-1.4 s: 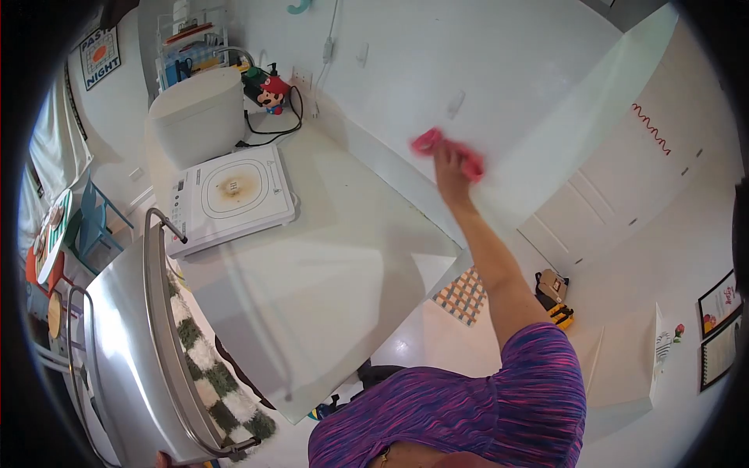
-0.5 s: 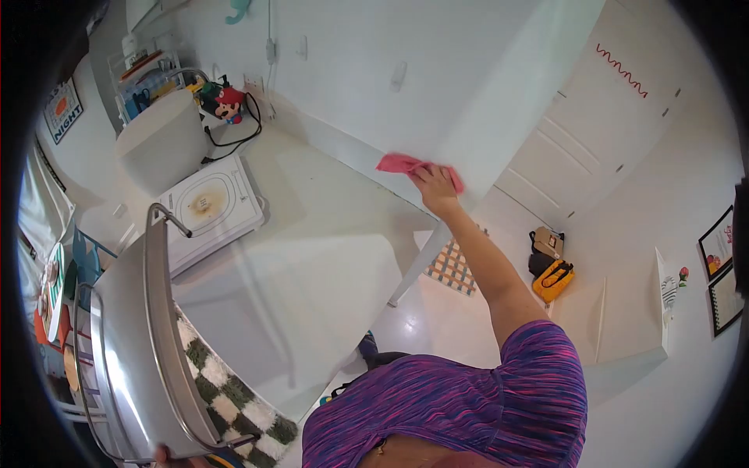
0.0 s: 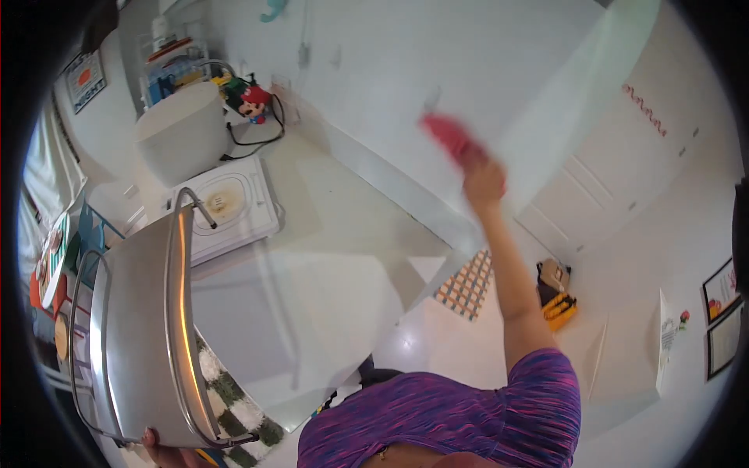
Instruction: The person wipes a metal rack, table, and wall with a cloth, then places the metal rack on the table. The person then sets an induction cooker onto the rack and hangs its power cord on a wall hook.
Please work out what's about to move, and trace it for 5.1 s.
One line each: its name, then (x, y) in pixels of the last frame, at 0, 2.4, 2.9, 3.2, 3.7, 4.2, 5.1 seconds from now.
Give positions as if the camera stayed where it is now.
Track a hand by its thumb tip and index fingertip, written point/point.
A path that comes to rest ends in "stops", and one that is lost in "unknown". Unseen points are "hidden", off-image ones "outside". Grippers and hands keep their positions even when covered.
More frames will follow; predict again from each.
pink cloth: (459, 143) hidden (541, 21) (463, 17) (344, 38) (315, 96) (459, 239)
stainless steel rack: (146, 328) hidden (137, 334) (141, 343) (151, 362) (152, 369) (144, 352)

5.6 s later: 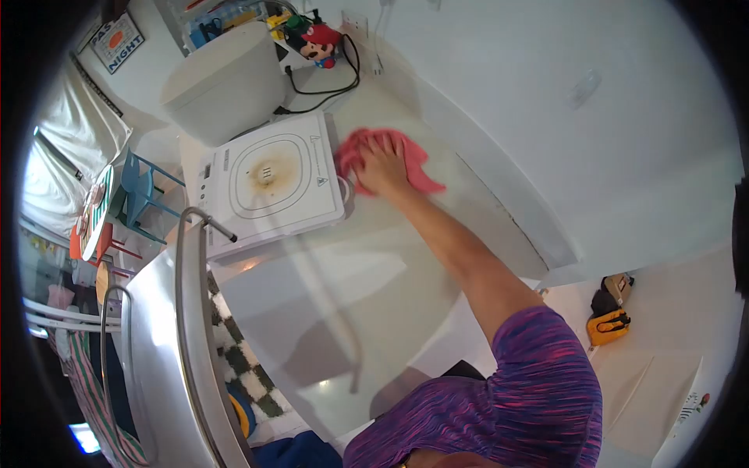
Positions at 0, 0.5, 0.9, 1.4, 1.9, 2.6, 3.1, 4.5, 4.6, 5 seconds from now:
pink cloth: (386, 158) (448, 175) (534, 274) (380, 309) (554, 283) (371, 315) (462, 227) (471, 215) (509, 256) (473, 282)
stainless steel rack: (170, 357) (164, 334) (168, 338) (158, 331) (150, 334) (173, 379) (167, 361) (156, 342) (157, 349) (162, 375)
left hand: outside/(187, 466) (176, 460)/(169, 452) (153, 448)/(152, 433) (148, 441)/(146, 423) (151, 447)/(144, 430) outside/(172, 446) (171, 460)/(170, 450) (164, 451)/(163, 433) unknown
right hand: (354, 162)/(362, 141) (441, 190)/(471, 169) (534, 294)/(547, 284) (374, 332)/(372, 312) (566, 301)/(565, 287) (362, 349)/(366, 316) (464, 240)/(464, 223) (470, 215)/(484, 202) (509, 259)/(517, 246) (473, 299)/(474, 278)

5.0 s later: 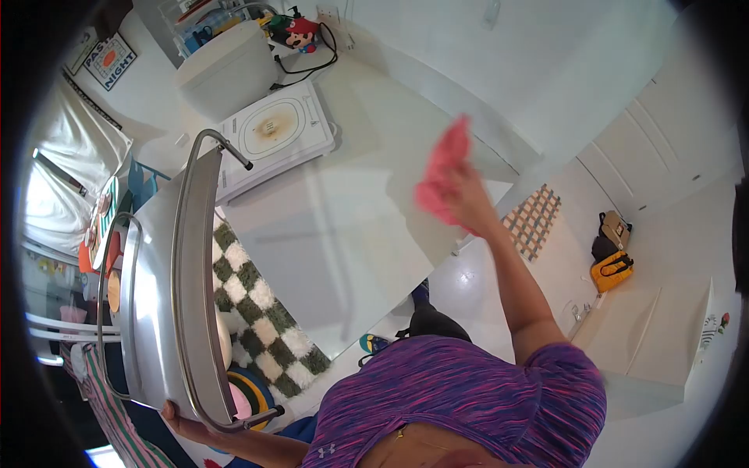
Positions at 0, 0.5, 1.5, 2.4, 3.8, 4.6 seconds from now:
pink cloth: (445, 173) (356, 181) (534, 249) (458, 107) (430, 77) (367, 114)
stainless steel rack: (173, 295) (166, 356) (155, 321) (176, 285) (180, 277) (178, 286)
left hand: (162, 403)/(162, 380) (189, 456)/(187, 449) (164, 426)/(163, 412) (173, 393)/(177, 377) (171, 365)/(169, 356) (178, 390)/(177, 377)
right hand: (449, 188)/(445, 170) (360, 183)/(358, 179) (530, 207)/(532, 204) (451, 120)/(442, 101) (422, 79)/(418, 66) (357, 125)/(354, 112)

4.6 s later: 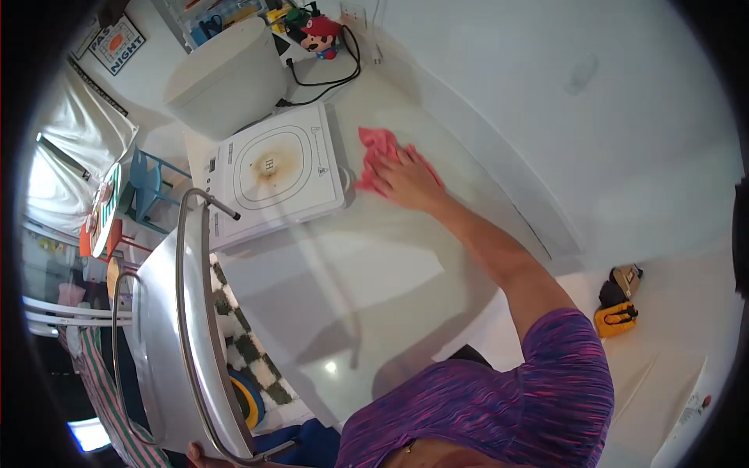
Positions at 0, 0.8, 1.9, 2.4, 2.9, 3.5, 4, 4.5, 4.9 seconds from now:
pink cloth: (389, 161) (531, 248) (291, 399) (497, 283) (436, 345) (529, 321) (516, 325) (518, 300) (515, 329)
stainless steel rack: (173, 339) (168, 369) (183, 467) (213, 438) (298, 393) (402, 338) (429, 288) (433, 259) (430, 250)
left hand: (183, 442)/(180, 427) (182, 463)/(181, 450) outside outside outside (370, 417)/(366, 394) (331, 334)/(342, 308) (345, 295)/(354, 289) (343, 286)/(347, 289)
right hand: (375, 175)/(373, 155) (522, 258)/(527, 256) (303, 403)/(296, 400) (502, 294)/(505, 282) (454, 332)/(450, 320) (554, 295)/(522, 295) (543, 289)/(514, 281) (532, 277)/(518, 269) (524, 314)/(513, 305)

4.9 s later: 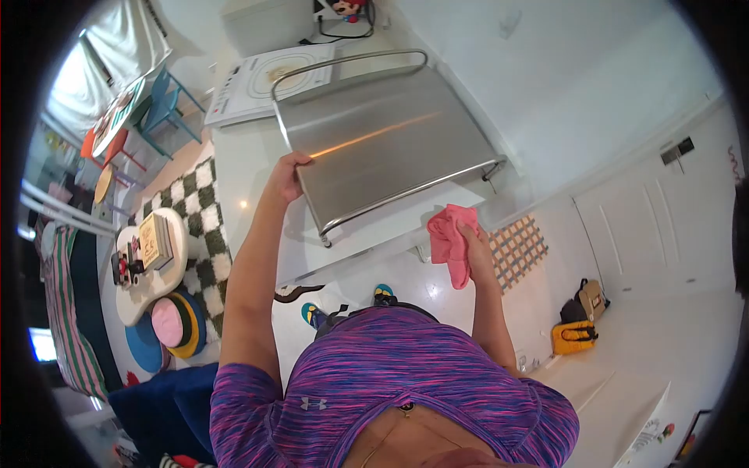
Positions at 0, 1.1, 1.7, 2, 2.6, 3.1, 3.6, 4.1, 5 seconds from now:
pink cloth: (452, 238) (381, 227) (369, 204) (369, 201) (369, 207) (373, 209) (377, 204) (382, 202) (396, 200)
left hand: (306, 153)/(308, 158) (250, 135)/(242, 123) (293, 72)/(292, 77) (292, 71)/(292, 78) (313, 189)/(315, 188) (318, 189)/(322, 191) (313, 181)/(318, 185) (315, 183)/(315, 182) (316, 194)/(316, 194)
right hand: (460, 218)/(453, 215) (374, 226)/(385, 183) (372, 210)/(383, 197) (371, 211)/(384, 196) (372, 216)/(386, 178) (376, 221)/(387, 183) (381, 217)/(391, 182) (386, 213)/(394, 180) (399, 200)/(407, 163)

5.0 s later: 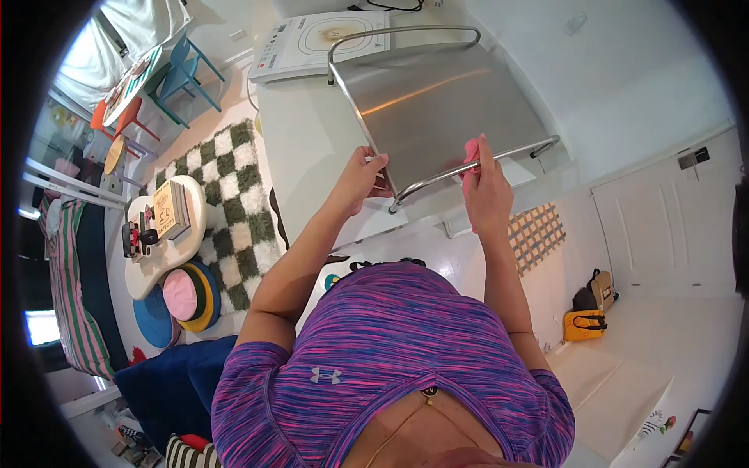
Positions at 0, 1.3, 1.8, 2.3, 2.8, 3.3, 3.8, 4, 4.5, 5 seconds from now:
pink cloth: (470, 167) (451, 183) (498, 189) (495, 160) (491, 171) (386, 230) (274, 213) (285, 163) (259, 149) (289, 105)
left hand: (387, 154)/(382, 155) (388, 161)/(394, 175) (385, 157)/(394, 172) (382, 156)/(390, 173) (381, 154)/(392, 170) (309, 167)/(320, 160) (197, 259)/(208, 253) (200, 249)/(212, 243) (202, 160)/(212, 157) (235, 59)/(245, 59)
right hand: (472, 168)/(485, 134) (445, 181)/(460, 153) (500, 168)/(515, 151) (495, 156)/(506, 137) (486, 160)/(500, 137) (391, 236)/(396, 215) (286, 216)/(281, 200) (283, 172)/(287, 157) (254, 154)/(250, 140) (297, 91)/(309, 98)

